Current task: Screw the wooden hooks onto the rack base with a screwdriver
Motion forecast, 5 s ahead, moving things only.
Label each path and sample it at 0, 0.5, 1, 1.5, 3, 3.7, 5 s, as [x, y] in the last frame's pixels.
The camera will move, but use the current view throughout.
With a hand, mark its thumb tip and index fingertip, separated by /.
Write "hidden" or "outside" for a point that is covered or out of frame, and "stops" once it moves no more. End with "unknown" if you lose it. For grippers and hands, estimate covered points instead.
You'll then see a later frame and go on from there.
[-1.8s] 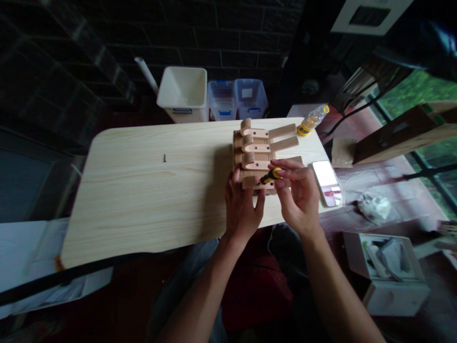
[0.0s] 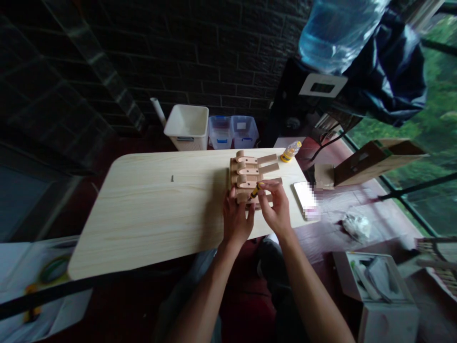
right hand: [261, 191]/[260, 188] [268, 194]/[268, 187] [263, 200]/[263, 190] [264, 198]/[263, 189] stops

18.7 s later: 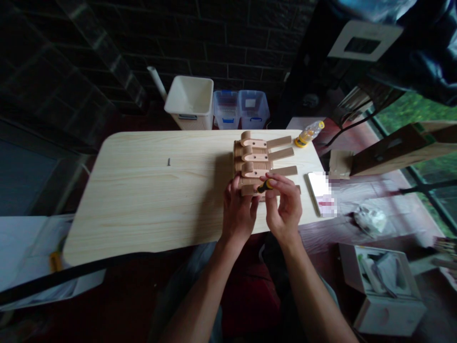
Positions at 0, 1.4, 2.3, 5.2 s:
yellow and black screwdriver: [265, 186] [266, 185] [314, 176] [313, 197]
left hand: [256, 197]/[256, 185] [257, 198]/[256, 185] [260, 201]/[257, 183] [174, 160]/[168, 157]
right hand: [268, 193]/[269, 185] [268, 192]/[272, 184] [318, 184]/[344, 169] [292, 202]/[291, 196]

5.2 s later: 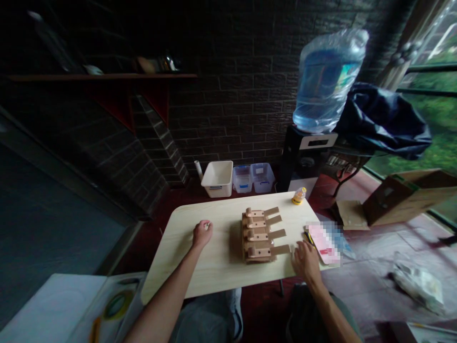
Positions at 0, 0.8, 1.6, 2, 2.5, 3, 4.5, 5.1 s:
small metal screw: [208, 225] [218, 230] [279, 297] [291, 312] [286, 307] [288, 331] outside outside
left hand: [213, 222]/[209, 220] [223, 229]/[219, 227] [281, 303]/[278, 292] [291, 319]/[289, 308] [284, 323]/[278, 307] outside/[282, 326] unknown
right hand: [295, 249]/[295, 244] [289, 253]/[286, 251] [290, 319]/[282, 310] [302, 328]/[294, 321] [296, 327]/[288, 323] outside outside outside

